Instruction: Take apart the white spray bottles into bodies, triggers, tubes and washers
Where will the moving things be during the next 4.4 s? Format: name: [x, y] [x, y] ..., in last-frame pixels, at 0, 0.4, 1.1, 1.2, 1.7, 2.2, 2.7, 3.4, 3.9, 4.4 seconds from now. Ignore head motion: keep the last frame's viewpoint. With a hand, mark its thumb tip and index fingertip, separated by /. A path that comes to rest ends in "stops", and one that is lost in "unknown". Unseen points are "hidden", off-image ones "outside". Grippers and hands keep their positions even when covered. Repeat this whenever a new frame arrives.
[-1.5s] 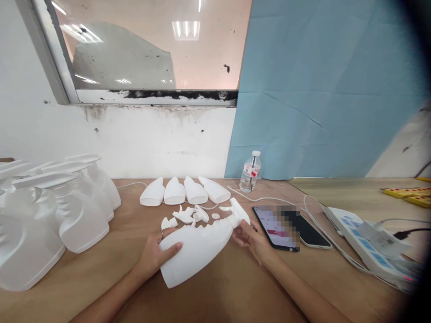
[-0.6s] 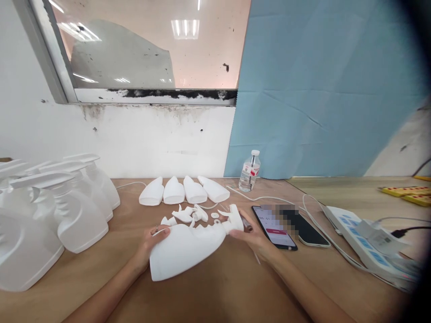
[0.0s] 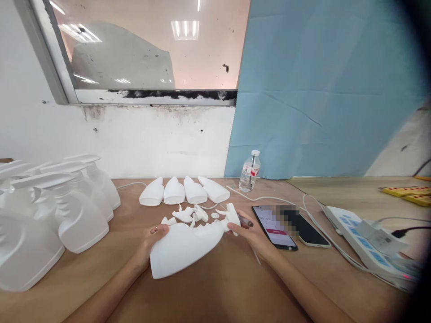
white bottle body: [183, 249] [170, 225] [130, 187] [138, 186] [141, 187] [136, 187] stops
white trigger spray head: [231, 218] [257, 203] [248, 209] [247, 209] [244, 211] [243, 212] [242, 213] [235, 215] [211, 251] [201, 254]
translucent dip tube: hidden [234, 190] [222, 205] [221, 205] [220, 207] [219, 207] [215, 208] [188, 241] [201, 298] [214, 297]
small clear-handled screwdriver: [242, 220] [265, 213] [257, 218] [257, 218] [253, 219] [253, 219] [251, 220] [250, 222] [225, 246] [220, 250]
left hand: [168, 228]/[171, 234] [152, 216]/[156, 218] [136, 202]/[122, 189] [136, 200]/[130, 187] [137, 200]/[137, 189] [137, 200]/[136, 191] [138, 203]/[142, 196] [163, 225]/[169, 221] [202, 266]/[207, 242] [200, 268]/[197, 242]
right hand: [229, 225]/[226, 216] [248, 207]/[257, 201] [241, 212]/[250, 209] [240, 213]/[249, 210] [238, 215]/[245, 212] [237, 215]/[244, 212] [236, 216]/[243, 213] [238, 218]/[234, 213] [214, 260]/[207, 241] [209, 259]/[205, 251]

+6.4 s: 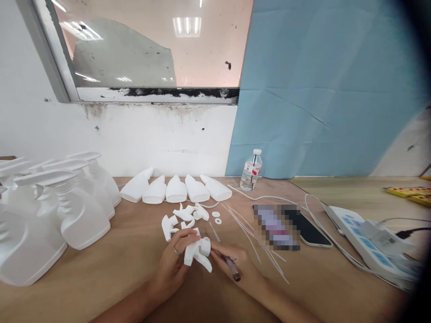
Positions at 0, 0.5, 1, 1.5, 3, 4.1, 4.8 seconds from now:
white trigger spray head: [197, 253] [193, 243] [191, 249] [184, 248] [191, 250] [186, 249] [184, 250]
translucent dip tube: hidden [281, 293] [265, 275] [281, 254] [280, 265] stops
small white washer: hidden hidden hidden hidden [199, 256] [188, 247] [188, 248]
small clear-handled screwdriver: [230, 264] [230, 268] [226, 273] [247, 237] [237, 267] [229, 257] [216, 284]
left hand: [190, 254]/[200, 239] [196, 252]/[195, 247] [196, 248]/[192, 251] [181, 239]/[190, 247] [197, 240]/[193, 244] [189, 232]/[188, 242] [188, 232]/[189, 241]
right hand: [209, 254]/[208, 262] [210, 253]/[212, 266] [208, 257]/[221, 275] [229, 225]/[234, 235] [222, 261]/[222, 269] [215, 248]/[210, 259] [202, 275]/[187, 262]

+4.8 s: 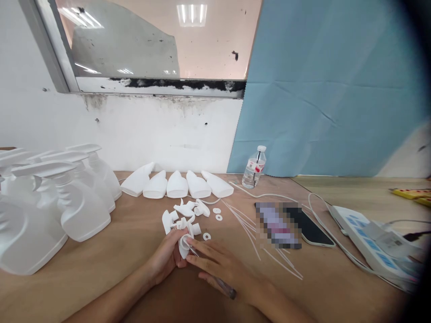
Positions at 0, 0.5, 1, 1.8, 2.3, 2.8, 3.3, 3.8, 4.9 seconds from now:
small white washer: [189, 243] [189, 244] [190, 246] [193, 251] [209, 224] [219, 218] stops
small clear-handled screwdriver: [217, 281] [235, 260] [235, 269] [232, 264] [240, 234] [245, 229] [242, 227] [237, 231] [232, 233]
left hand: [189, 227]/[190, 237] [191, 229]/[191, 237] [191, 229]/[191, 237] [194, 233]/[191, 238] [193, 232]/[190, 238] [195, 233]/[190, 239] [195, 234]/[190, 240] [196, 234]/[190, 240] [188, 232]/[197, 234]
right hand: [202, 271]/[187, 258] [219, 250]/[207, 241] [218, 265]/[202, 263] [215, 264]/[204, 261] [229, 227]/[221, 227] [231, 220]/[231, 223] [229, 219]/[230, 221] [224, 222]/[224, 232] [219, 227]/[217, 235]

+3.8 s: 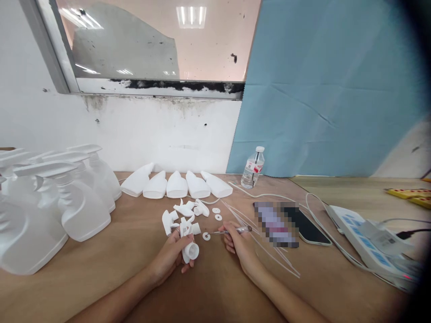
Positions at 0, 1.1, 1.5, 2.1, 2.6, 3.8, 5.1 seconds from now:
small white washer: [206, 236] [206, 237] [204, 234] [211, 218] stops
small clear-handled screwdriver: [236, 231] [231, 232] [228, 235] [219, 243] [219, 242] [225, 237] [224, 239]
left hand: [195, 233]/[190, 239] [188, 232]/[196, 233] [189, 231]/[197, 233] [190, 234]/[198, 233] [192, 236]/[197, 234] [142, 202]/[148, 188] [87, 190]/[57, 168]
right hand: [223, 222]/[223, 231] [218, 226]/[216, 235] [213, 228]/[209, 234] [214, 235]/[208, 235] [212, 235]/[206, 235] [217, 231]/[212, 231] [217, 232]/[213, 233]

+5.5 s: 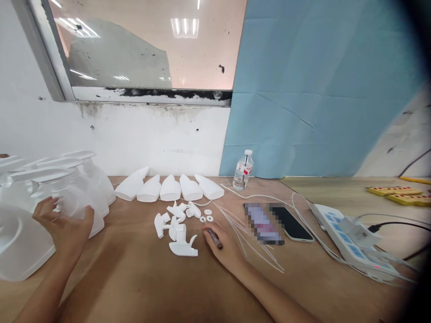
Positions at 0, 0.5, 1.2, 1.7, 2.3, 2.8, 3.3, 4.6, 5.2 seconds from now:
small clear-handled screwdriver: [214, 238] [221, 234] [211, 240] [222, 230] [222, 234] [216, 249] [276, 210] [246, 219] [215, 235]
white bottle body: [79, 211] [104, 215] [150, 231] [158, 231] [154, 229] [158, 225] [153, 193] [195, 176] [195, 176]
white trigger spray head: [54, 178] [100, 190] [202, 275] [222, 259] [214, 251] [208, 231] [269, 208] [232, 227] [193, 246]
translucent dip tube: hidden hidden hidden hidden hidden hidden [241, 181] [217, 202] [218, 188]
left hand: [94, 209]/[59, 197] [115, 214]/[96, 201] [166, 250]/[179, 246] unknown
right hand: [207, 232]/[203, 232] [212, 225]/[205, 224] [196, 256]/[201, 239] [212, 243]/[211, 228] [206, 241]/[211, 231] [211, 240]/[206, 241] [258, 204]/[268, 201] [232, 212]/[233, 212] [205, 237]/[203, 222]

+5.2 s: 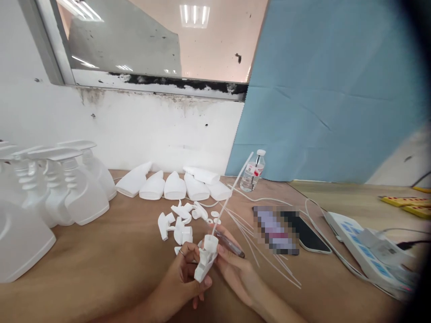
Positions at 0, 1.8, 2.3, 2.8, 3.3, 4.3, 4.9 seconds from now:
small clear-handled screwdriver: [230, 244] hidden [221, 296] [268, 221] [251, 230] [228, 270] [226, 271]
white trigger spray head: [206, 257] [188, 281] [184, 291] [177, 266] [180, 251] [180, 255] [177, 261]
translucent dip tube: [232, 191] hidden [246, 321] [279, 257] hidden hidden hidden
left hand: [211, 281]/[197, 262] [202, 282]/[207, 284] [188, 283]/[193, 281] [186, 259]/[186, 263] [179, 245]/[187, 242] [183, 251]/[184, 249] [181, 253]/[182, 253]

